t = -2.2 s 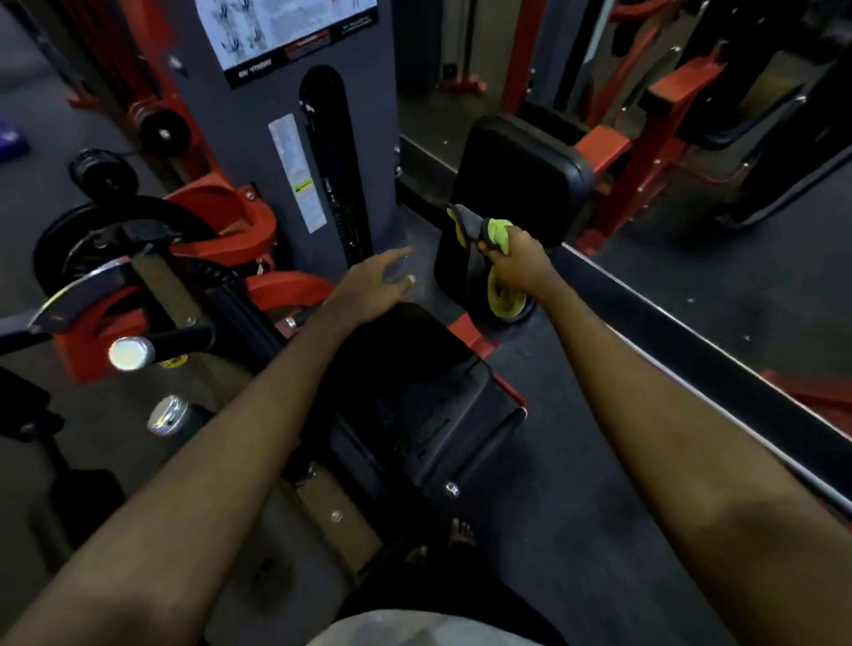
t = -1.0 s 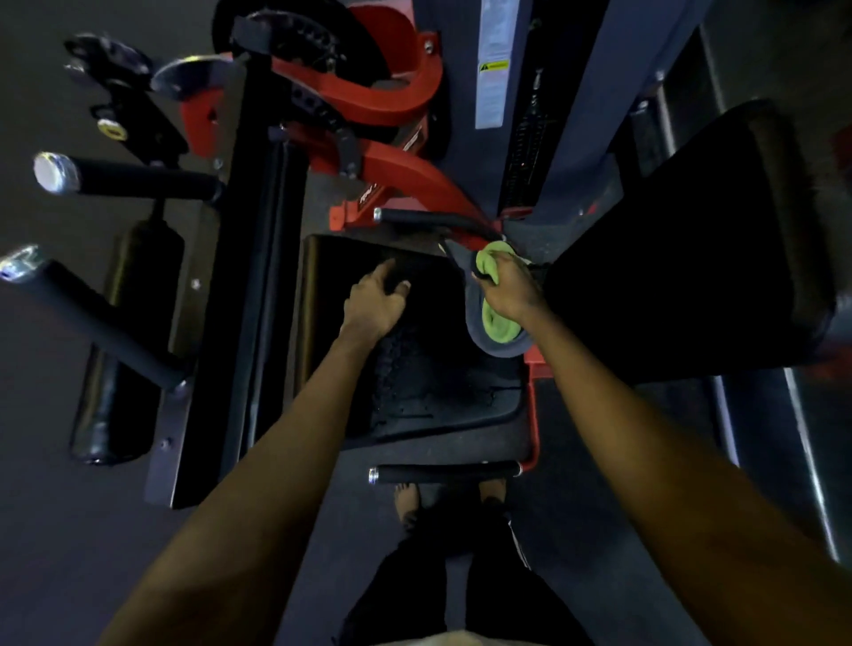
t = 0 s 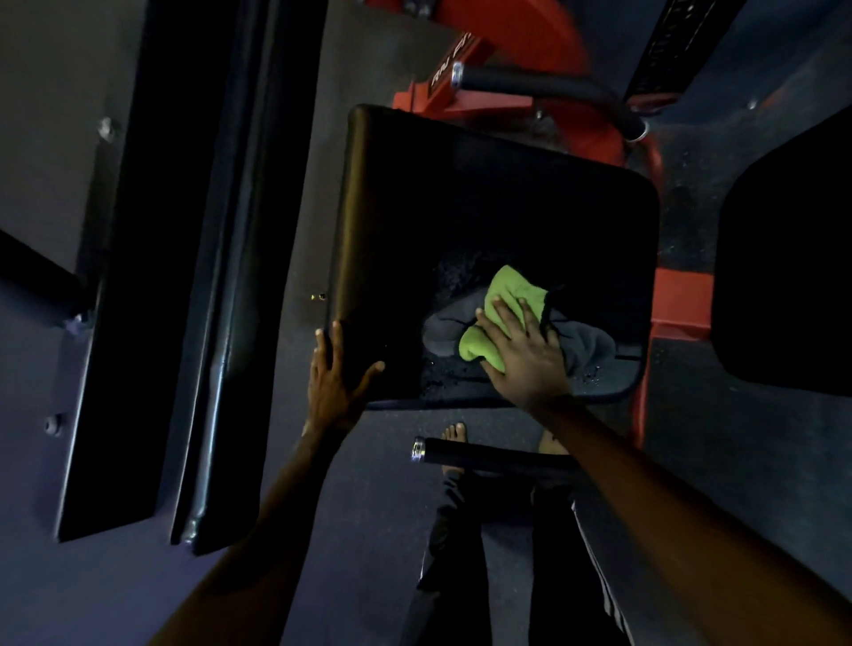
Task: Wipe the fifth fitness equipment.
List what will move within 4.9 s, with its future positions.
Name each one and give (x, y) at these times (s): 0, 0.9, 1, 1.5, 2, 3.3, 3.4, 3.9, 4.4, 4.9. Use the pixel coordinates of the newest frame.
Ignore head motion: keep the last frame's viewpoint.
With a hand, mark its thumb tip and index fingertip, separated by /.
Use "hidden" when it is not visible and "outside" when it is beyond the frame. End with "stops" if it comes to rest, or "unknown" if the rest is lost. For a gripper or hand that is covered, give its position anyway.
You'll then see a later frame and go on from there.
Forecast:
green and grey cleaning cloth: (513, 326) (558, 350) (555, 349) (529, 357) (573, 365) (598, 378) (556, 380) (522, 372) (482, 381) (462, 384)
left hand: (383, 363)/(337, 323) (363, 376)/(331, 334) (360, 380)/(331, 337) (362, 380)/(332, 340) (420, 379)/(398, 334) (394, 391)/(369, 348) (393, 390)/(369, 347) (352, 401)/(325, 365) (337, 400)/(315, 368) (327, 403)/(316, 378)
right hand: (485, 362)/(484, 312) (517, 364)/(542, 327) (512, 353)/(549, 326) (517, 384)/(528, 341) (554, 396)/(564, 351) (562, 389)/(592, 364) (527, 403)/(553, 367) (493, 389)/(513, 356) (486, 413)/(464, 371) (482, 416)/(430, 392)

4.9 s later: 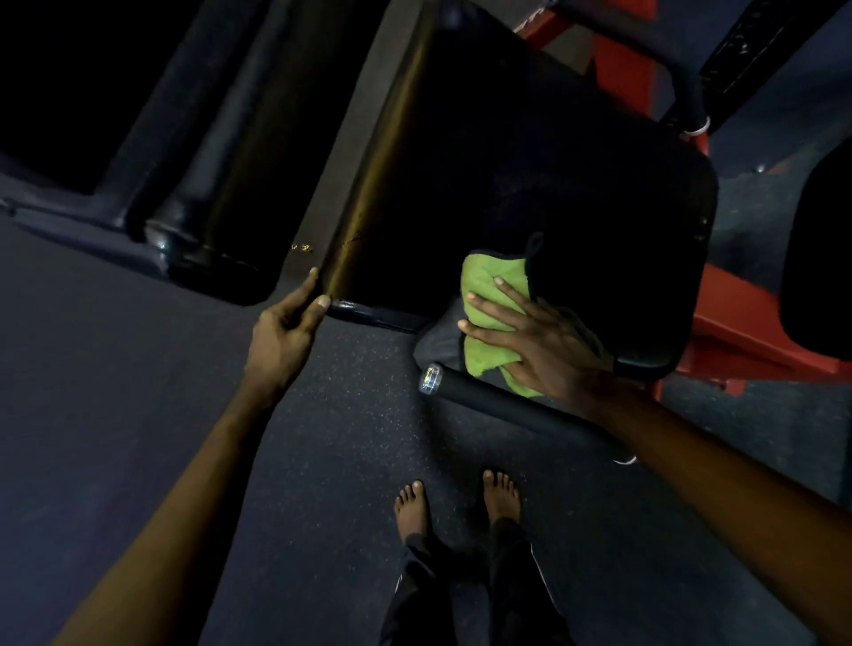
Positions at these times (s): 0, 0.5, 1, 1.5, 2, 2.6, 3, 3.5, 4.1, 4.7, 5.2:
green and grey cleaning cloth: (493, 317) (461, 310) (431, 303) (364, 298) (469, 219) (448, 197) (466, 181) (439, 179) (403, 169) (385, 175) (380, 173)
left hand: (326, 299)/(316, 272) (326, 296)/(317, 272) (304, 301)/(314, 279) (244, 278)/(315, 284) (332, 287)/(323, 272) (363, 266)/(325, 246) (359, 266)/(324, 242) (359, 268)/(324, 242) (360, 268)/(316, 245) (358, 273)/(304, 253) (369, 264)/(308, 255)
right hand: (504, 363)/(454, 317) (471, 351)/(426, 323) (433, 347)/(390, 313) (374, 334)/(335, 301) (413, 233)/(438, 196) (408, 230)/(400, 193) (426, 210)/(418, 181) (395, 208)/(388, 187) (357, 206)/(359, 191) (349, 215)/(351, 205) (346, 214)/(345, 200)

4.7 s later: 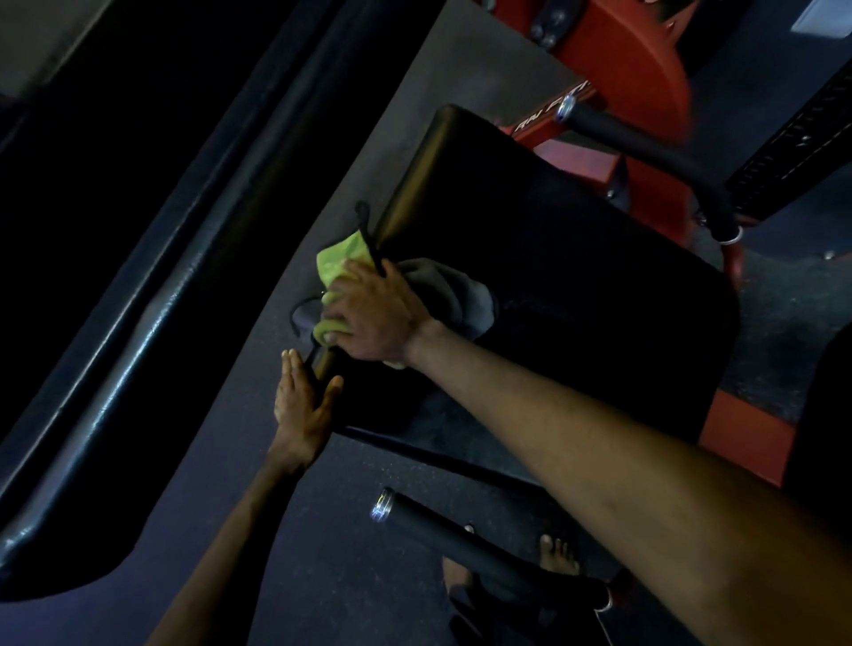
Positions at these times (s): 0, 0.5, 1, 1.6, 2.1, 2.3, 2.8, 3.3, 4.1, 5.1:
green and grey cleaning cloth: (370, 290) (368, 286) (389, 266) (473, 288) (568, 309) (506, 303) (601, 297) (681, 371) (679, 331) (662, 271)
left hand: (336, 378)/(292, 351) (344, 376)/(295, 353) (354, 362)/(309, 338) (372, 350)/(320, 314) (394, 308)/(343, 283) (393, 309)/(343, 284) (391, 294)/(343, 280) (399, 291)/(358, 266) (418, 277)/(374, 252) (415, 280)/(375, 252)
right hand: (327, 331)/(335, 315) (327, 327)/(333, 307) (349, 297)/(347, 280) (429, 315)/(431, 279) (513, 306)/(529, 281) (480, 317)/(485, 283) (557, 287)/(571, 268) (651, 344)/(667, 336) (643, 315)/(668, 301) (628, 242)/(651, 228)

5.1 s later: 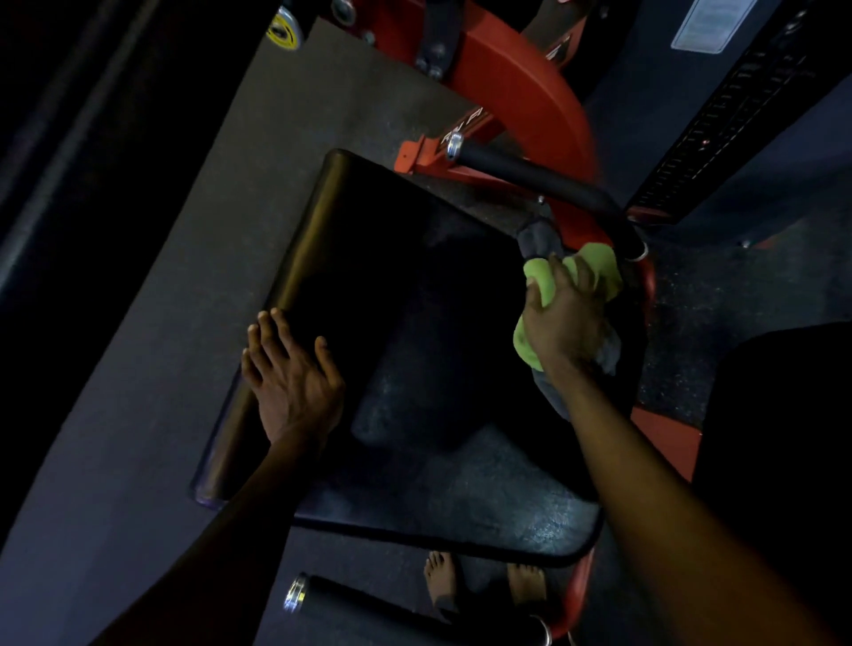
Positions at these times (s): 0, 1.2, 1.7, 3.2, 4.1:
green and grey cleaning cloth: (567, 304) (500, 254) (466, 248) (259, 374) (264, 362)
left hand: (315, 343)/(269, 318) (317, 342)/(270, 319) (318, 342)/(271, 319) (282, 459)/(201, 464) (257, 512)/(185, 493)
right hand: (531, 278)/(554, 260) (471, 253)/(487, 231) (422, 259)/(439, 232) (238, 433)/(232, 402) (223, 406)/(234, 378)

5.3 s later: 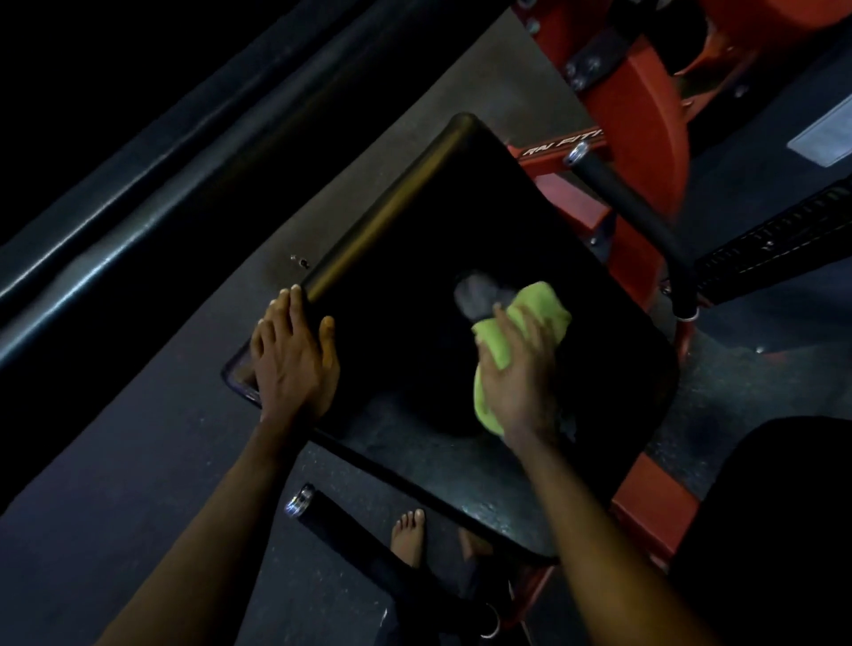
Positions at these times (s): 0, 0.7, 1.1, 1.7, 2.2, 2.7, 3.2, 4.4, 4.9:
green and grey cleaning cloth: (516, 340) (531, 270) (482, 180) (490, 162) (518, 203) (562, 253) (591, 280) (644, 394) (616, 443)
left hand: (323, 320)/(292, 292) (393, 240)/(373, 211) (395, 240)/(375, 211) (393, 239)/(375, 208) (464, 188)/(450, 154) (494, 201)/(493, 171) (497, 200)/(497, 170) (571, 298)/(580, 270) (574, 300)/(581, 271)
right hand: (481, 340)/(495, 309) (492, 252)/(512, 233) (441, 180)/(448, 156) (458, 154)/(470, 148) (488, 178)/(505, 164) (536, 217)/(550, 208) (561, 258)/(581, 248) (640, 342)/(664, 347) (615, 394)/(647, 404)

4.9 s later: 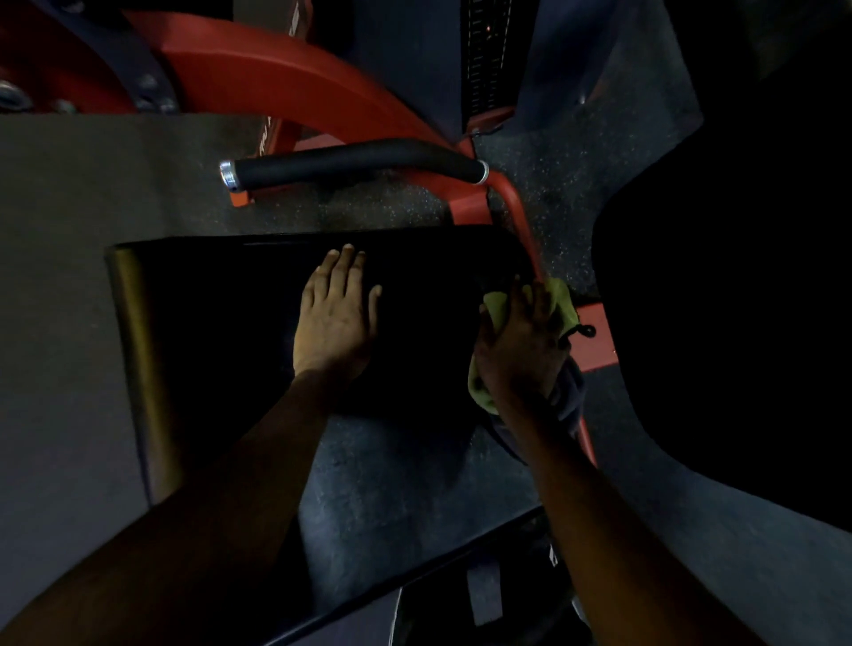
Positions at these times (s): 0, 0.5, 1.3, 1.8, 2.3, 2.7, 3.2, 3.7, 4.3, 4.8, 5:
green and grey cleaning cloth: (524, 346) (546, 411) (554, 471) (549, 499) (525, 518) (540, 522) outside hidden hidden hidden hidden
left hand: (371, 289)/(353, 257) (432, 351)/(440, 312) (458, 398)/(460, 357) (457, 395)/(462, 356) (460, 397)/(465, 359) (465, 394)/(458, 366) (640, 356)/(673, 302) unknown
right hand: (484, 313)/(517, 287) (509, 374)/(541, 347) (523, 439)/(563, 419) (521, 474)/(578, 457) (496, 487)/(556, 470) (535, 498)/(567, 466) unknown

